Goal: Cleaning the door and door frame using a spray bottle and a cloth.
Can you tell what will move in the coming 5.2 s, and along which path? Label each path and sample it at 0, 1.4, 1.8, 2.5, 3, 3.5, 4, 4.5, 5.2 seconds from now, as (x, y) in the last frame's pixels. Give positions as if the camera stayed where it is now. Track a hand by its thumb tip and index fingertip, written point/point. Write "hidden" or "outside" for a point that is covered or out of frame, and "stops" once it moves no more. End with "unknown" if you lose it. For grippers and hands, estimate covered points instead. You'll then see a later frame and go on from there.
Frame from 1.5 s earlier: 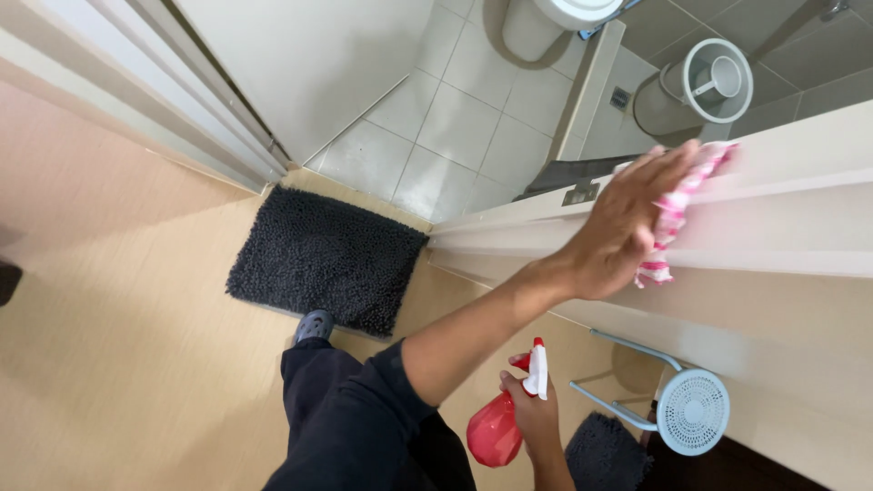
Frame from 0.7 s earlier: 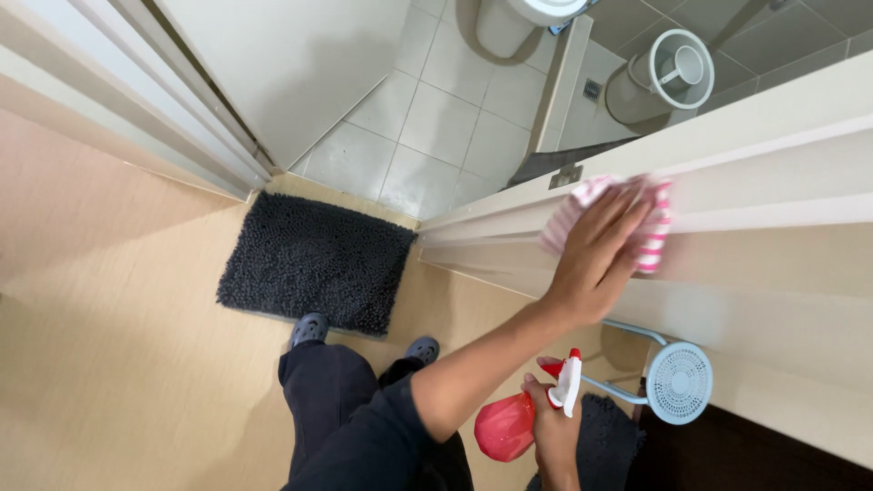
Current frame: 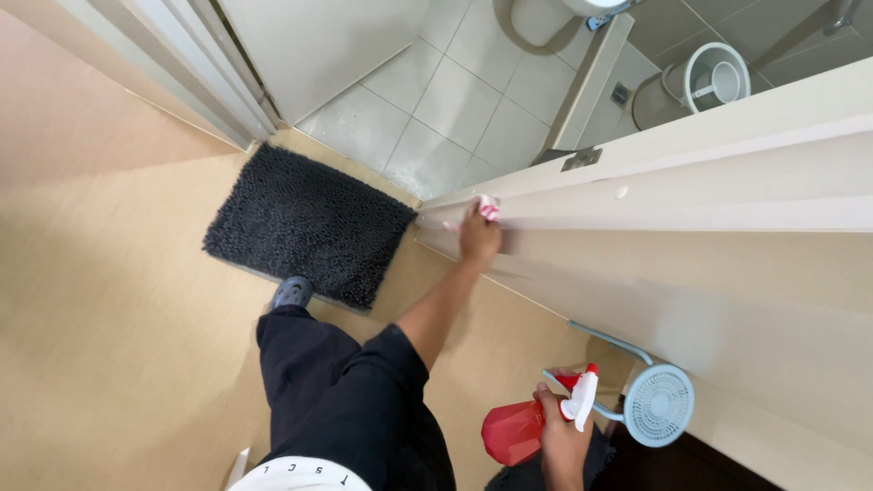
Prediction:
pink and white striped cloth: (488, 209) (505, 255) (354, 256) (332, 248) outside (544, 203) (460, 213) (458, 224) (608, 205)
red spray bottle with white trigger head: (528, 424) (494, 436) (505, 405) (464, 297) (472, 368) (483, 363) (449, 333) (450, 328) (487, 360)
left hand: (492, 218)/(482, 200) (508, 241)/(528, 223) (337, 233)/(361, 223) (313, 237)/(336, 218) (857, 104)/outside (536, 209)/(540, 187) (458, 216)/(460, 202) (461, 226)/(458, 214) (605, 204)/(607, 183)
right hand: (542, 388)/(559, 372) (526, 392)/(555, 373) (560, 348)/(594, 337) (510, 249)/(516, 246) (486, 324)/(497, 311) (487, 339)/(495, 320) (453, 322)/(459, 305) (455, 318)/(462, 305) (504, 340)/(525, 323)

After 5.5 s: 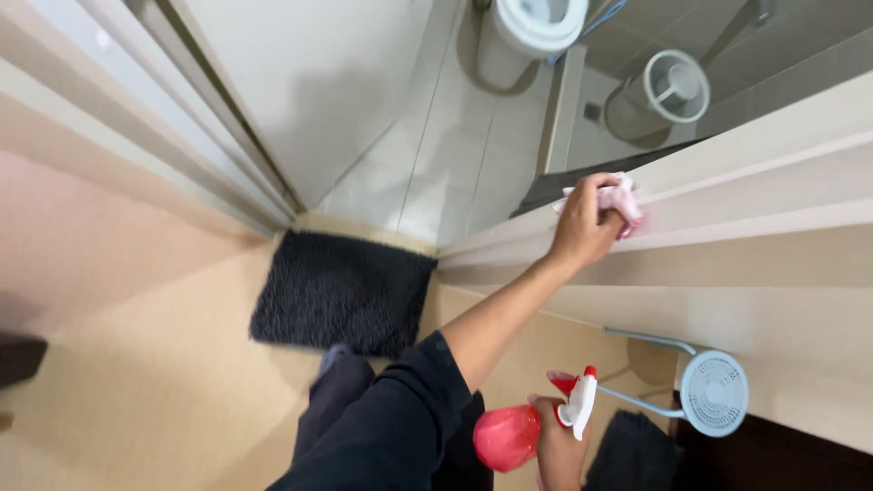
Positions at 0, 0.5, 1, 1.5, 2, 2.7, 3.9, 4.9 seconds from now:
pink and white striped cloth: (618, 205) (493, 256) (461, 238) (579, 297) (470, 316) (560, 244) (606, 223) (507, 288)
red spray bottle with white trigger head: (521, 430) (476, 369) (487, 360) (486, 403) (562, 413) (563, 353) (553, 366) (518, 343)
left hand: (618, 211)/(609, 180) (501, 263)/(495, 250) (467, 248)/(468, 232) (576, 327)/(592, 300) (439, 293)/(484, 285) (531, 234)/(553, 238) (607, 244)/(604, 219) (503, 298)/(499, 283)
right hand: (537, 403)/(556, 378) (479, 356)/(489, 338) (491, 354)/(501, 340) (492, 384)/(503, 364) (584, 378)/(606, 358) (569, 317)/(573, 303) (551, 342)/(553, 323) (513, 331)/(518, 314)

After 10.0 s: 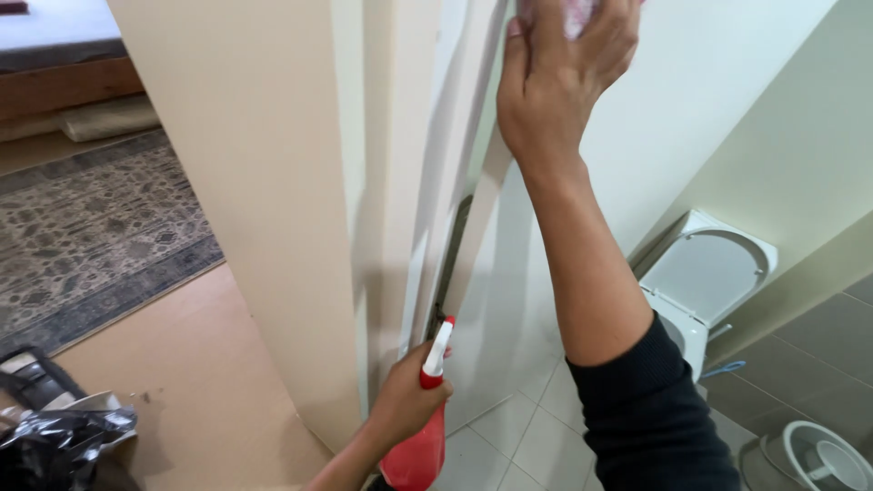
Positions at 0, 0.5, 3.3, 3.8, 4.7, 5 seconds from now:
pink and white striped cloth: (573, 15) (460, 251) hidden outside (461, 251) (451, 285)
red spray bottle with white trigger head: (419, 434) (378, 386) hidden hidden (417, 383) (426, 453)
left hand: (444, 386)/(444, 349) (401, 347)/(399, 313) unknown
right hand: (520, 31)/outside (430, 271)/(433, 251) unknown

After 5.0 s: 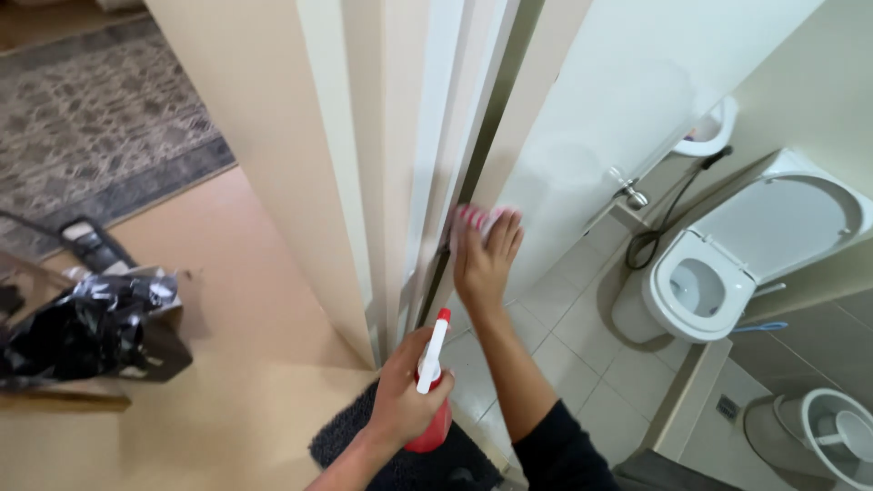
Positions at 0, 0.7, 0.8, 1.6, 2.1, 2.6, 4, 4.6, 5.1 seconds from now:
pink and white striped cloth: (480, 222) (467, 219) (487, 123) (501, 450) outside outside outside outside outside
red spray bottle with white trigger head: (430, 408) (406, 447) (387, 426) outside outside outside outside outside outside
left hand: (449, 379)/(439, 335) (421, 409)/(406, 367) (405, 393)/(392, 351) outside/(439, 439) outside outside outside outside outside
right hand: (466, 240)/(469, 228) (470, 216)/(486, 190) (483, 126)/(521, 92) (522, 443)/(555, 404) outside outside outside outside outside

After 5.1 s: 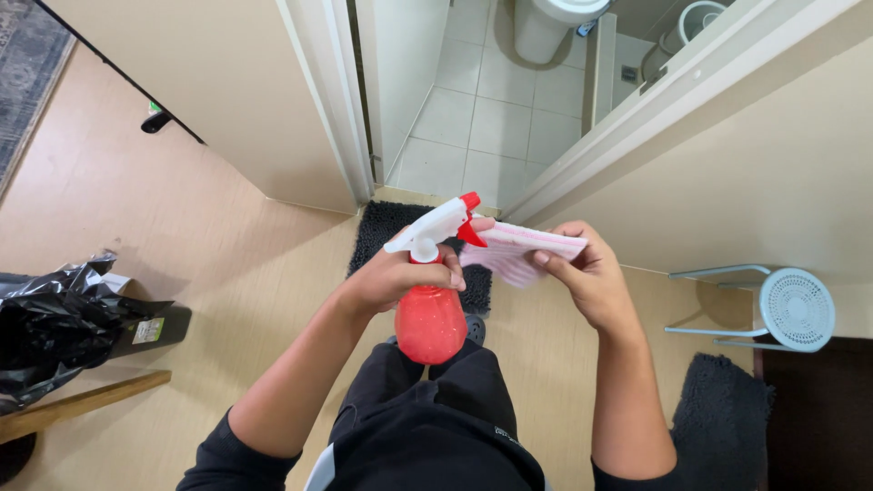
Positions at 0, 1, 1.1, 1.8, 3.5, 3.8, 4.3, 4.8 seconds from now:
pink and white striped cloth: (521, 250) (462, 232) (464, 249) (529, 229) hidden outside (369, 15) (397, 117)
red spray bottle with white trigger head: (431, 301) (388, 298) (378, 295) (421, 286) (362, 178) (376, 186) (416, 223) (374, 233)
left hand: (449, 280)/(482, 208) (414, 265)/(442, 230) (409, 265)/(435, 222) (438, 262)/(460, 239) (353, 116)/(346, 121) (369, 139)/(361, 141) (404, 190)/(399, 193) (372, 210)/(367, 210)
right hand: (540, 254)/(547, 238) (487, 225)/(476, 215) (479, 232)/(470, 218) (580, 202)/(549, 193) unknown

